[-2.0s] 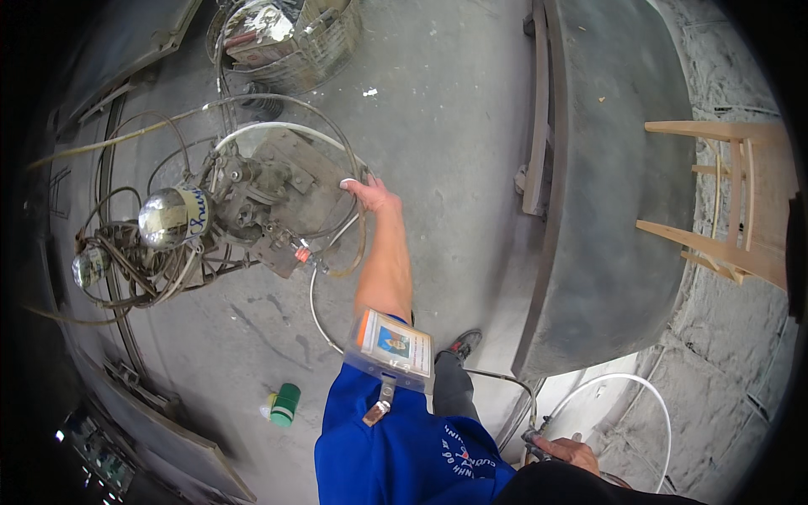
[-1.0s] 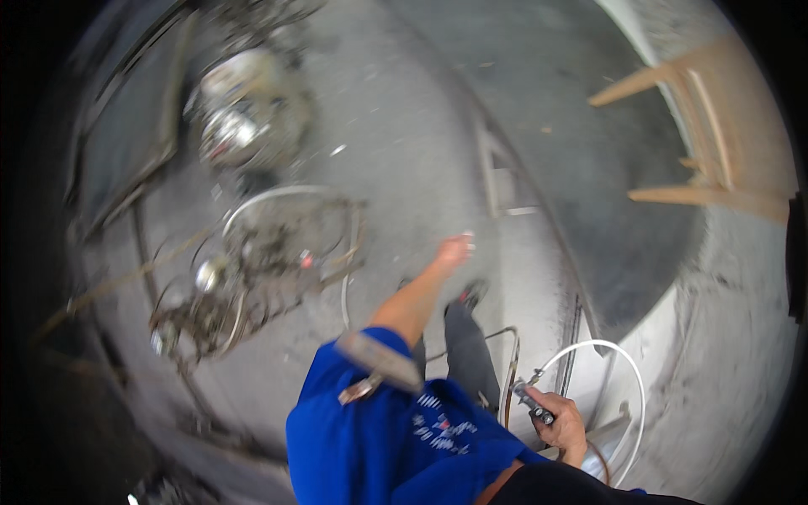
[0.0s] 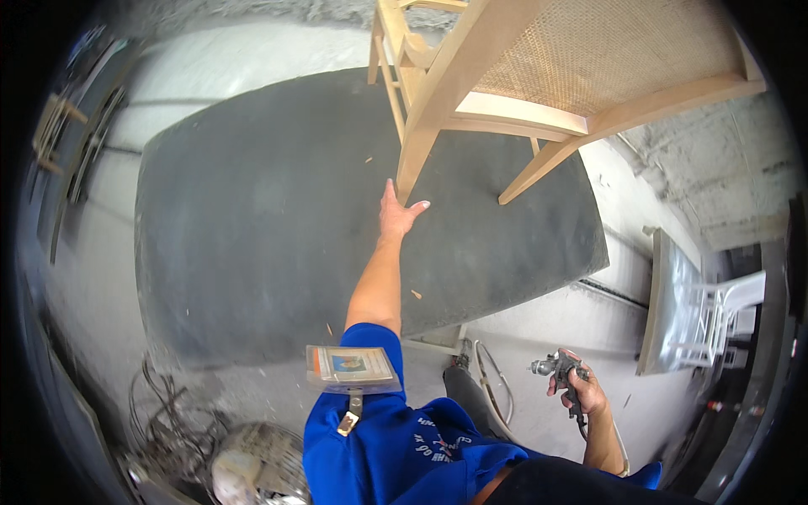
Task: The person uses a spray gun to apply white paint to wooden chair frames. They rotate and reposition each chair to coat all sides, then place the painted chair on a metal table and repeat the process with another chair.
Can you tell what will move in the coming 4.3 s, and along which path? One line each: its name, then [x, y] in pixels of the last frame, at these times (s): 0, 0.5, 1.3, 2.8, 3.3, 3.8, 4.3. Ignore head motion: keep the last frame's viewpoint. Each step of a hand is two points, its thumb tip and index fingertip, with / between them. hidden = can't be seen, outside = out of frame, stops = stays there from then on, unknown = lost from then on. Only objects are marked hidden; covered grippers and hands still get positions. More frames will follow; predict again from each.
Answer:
wooden chair frame with cane back: [511, 88] [511, 109] outside [503, 0] [543, 23] [551, 19] [558, 15]
metal spray gun: [559, 370] [528, 328] [428, 101] [488, 115] [505, 272] [574, 242] [631, 238]
white and brown taped hoses: [624, 465] [506, 474] [378, 310] [422, 292] [372, 393] [458, 389] [544, 394]
left hand: [423, 202]/[385, 181] [396, 203]/[377, 204] [359, 47]/[341, 45] [430, 1]/outside [442, 8]/outside [424, 11]/outside [401, 27]/[386, 2]
right hand: [570, 370]/[558, 351] [524, 337]/[527, 316] [419, 96]/[434, 95] [482, 113]/[496, 102] [501, 263]/[513, 270] [572, 239]/[581, 237] [634, 239]/[633, 227]

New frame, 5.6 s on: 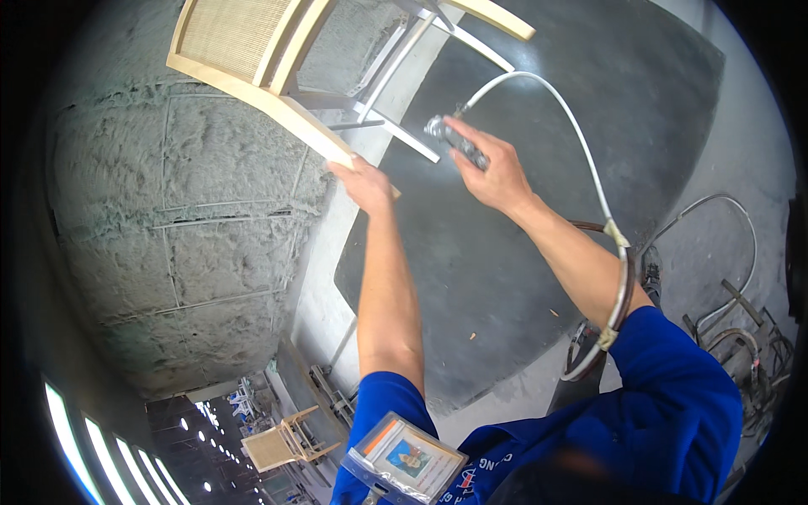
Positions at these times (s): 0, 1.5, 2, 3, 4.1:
wooden chair frame with cane back: [309, 57] [323, 33] [305, 22] [316, 8] [342, 25]
metal spray gun: [457, 139] [486, 109] outside hidden [172, 146]
white and brown taped hoses: [609, 338] [572, 367] [634, 378] [691, 42] hidden
left hand: [354, 157]/[329, 163] [377, 145]/[346, 152] [387, 146]/[355, 152] [388, 185]/[354, 190] [411, 93]/[377, 100]
right hand: [452, 152]/[444, 119] [472, 123]/[481, 84] [409, 13]/outside unknown

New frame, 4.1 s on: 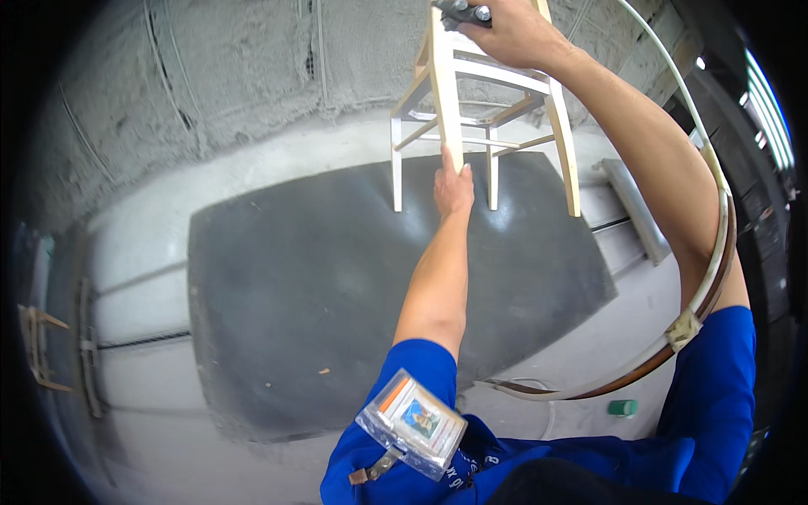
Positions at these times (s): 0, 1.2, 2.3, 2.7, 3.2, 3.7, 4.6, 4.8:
wooden chair frame with cane back: [480, 95] [499, 92] [482, 75] [515, 96] [522, 193] [586, 211] stops
metal spray gun: [462, 13] [385, 146] [620, 149] [635, 246] [678, 317] [624, 185] [588, 178] [610, 170]
white and brown taped hoses: [683, 331] [614, 343] [630, 295] [668, 339] [705, 378] [639, 312] [638, 264] [656, 260]
left hand: [467, 170]/[441, 147] [474, 159]/[460, 147] [415, 174]/[392, 153] [437, 210]/[412, 205] [444, 291]/[424, 297] [569, 396]/[569, 392] [639, 413]/[634, 415] [646, 397]/[643, 396]
right hand: [446, 20]/[426, 1] [392, 162]/[384, 144] [623, 150]/[614, 143] [638, 248]/[634, 238] [680, 321]/[674, 310] [625, 189]/[621, 177] [590, 180]/[583, 179] [610, 171]/[606, 172]

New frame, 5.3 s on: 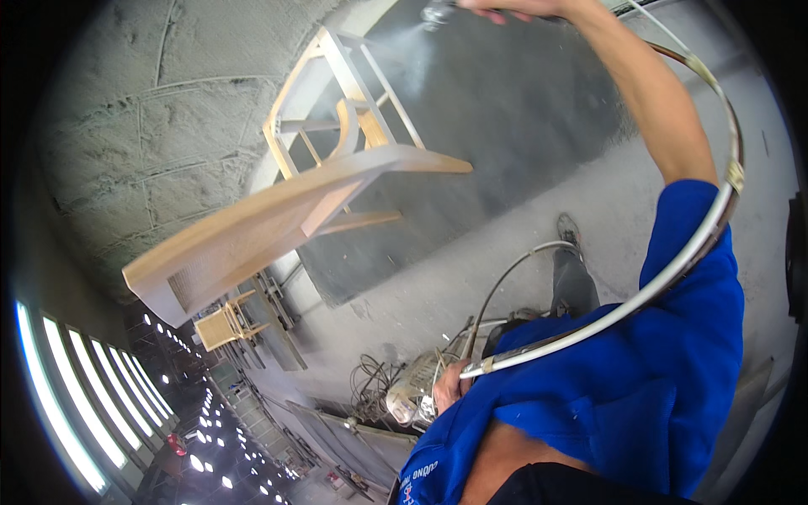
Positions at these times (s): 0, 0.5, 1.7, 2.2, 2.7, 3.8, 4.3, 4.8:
metal spray gun: [444, 10] [589, 149] [509, 442] [505, 342] [502, 292] [378, 356] [310, 451] [284, 476]
white and brown taped hoses: [734, 179] [680, 309] [570, 485] [470, 449] [462, 402] [428, 492] outside outside
left hand: [468, 370]/[465, 363] [450, 370]/[447, 364] [414, 372]/[416, 369] [364, 352]/[363, 349] [347, 356]/[346, 351] [354, 355]/[351, 354] [346, 358]/[342, 358] [347, 358]/[343, 358]
right hand: [474, 5]/[480, 10] [581, 146]/[580, 144] [498, 460]/[508, 430] [493, 348]/[517, 326] [492, 291]/[506, 283] [397, 367]/[364, 350] [334, 455]/[289, 450] [288, 474]/[269, 474]

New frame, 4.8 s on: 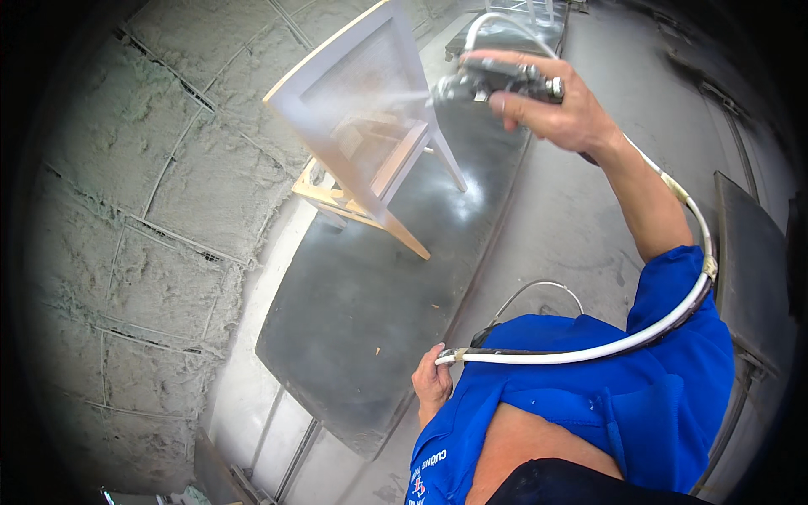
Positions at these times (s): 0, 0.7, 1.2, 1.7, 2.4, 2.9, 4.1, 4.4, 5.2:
metal spray gun: [495, 83] [529, 117] [510, 108] [525, 134] outside [463, 198] [535, 220] [502, 240] [478, 246]
white and brown taped hoses: [708, 268] [718, 201] [704, 197] [683, 227] [754, 226] [673, 143] [654, 305] [637, 307] [582, 380]
left hand: [444, 354]/[440, 343] [495, 335]/[495, 318] [504, 344]/[504, 328] [489, 367]/[486, 350] [512, 320]/[510, 303] [511, 372]/[507, 359] [456, 384]/[455, 370] [403, 392]/[400, 379] [388, 412]/[387, 400]
right hand: [500, 97]/[471, 63] [536, 118]/[512, 93] [514, 123]/[496, 107] [523, 134]/[514, 115] outside [487, 202]/[459, 207] [531, 223]/[530, 214] [507, 253]/[496, 231] [474, 254]/[470, 231]

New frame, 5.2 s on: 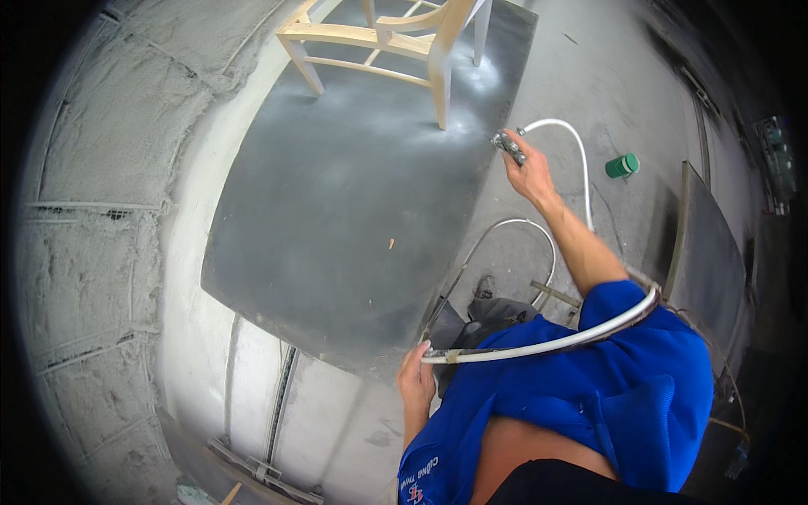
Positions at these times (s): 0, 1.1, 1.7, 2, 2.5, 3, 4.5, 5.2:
wooden chair frame with cane back: [404, 38] [404, 38] [404, 38] [404, 38] [404, 38] [404, 38] [277, 160] [238, 136]
metal spray gun: [510, 148] hidden [411, 47] [374, 41] [377, 119] [476, 159] [552, 156] [528, 109]
white and brown taped hoses: [653, 293] [718, 465] [646, 276] [550, 208] [473, 218] [561, 295] [678, 184] [696, 183]
left hand: [428, 355]/[425, 342] [457, 323]/[464, 309] [410, 371]/[403, 361] [406, 399]/[396, 390] [383, 398]/[382, 391] [306, 229]/[306, 215] [280, 322]/[266, 327] [353, 262]/[354, 271]

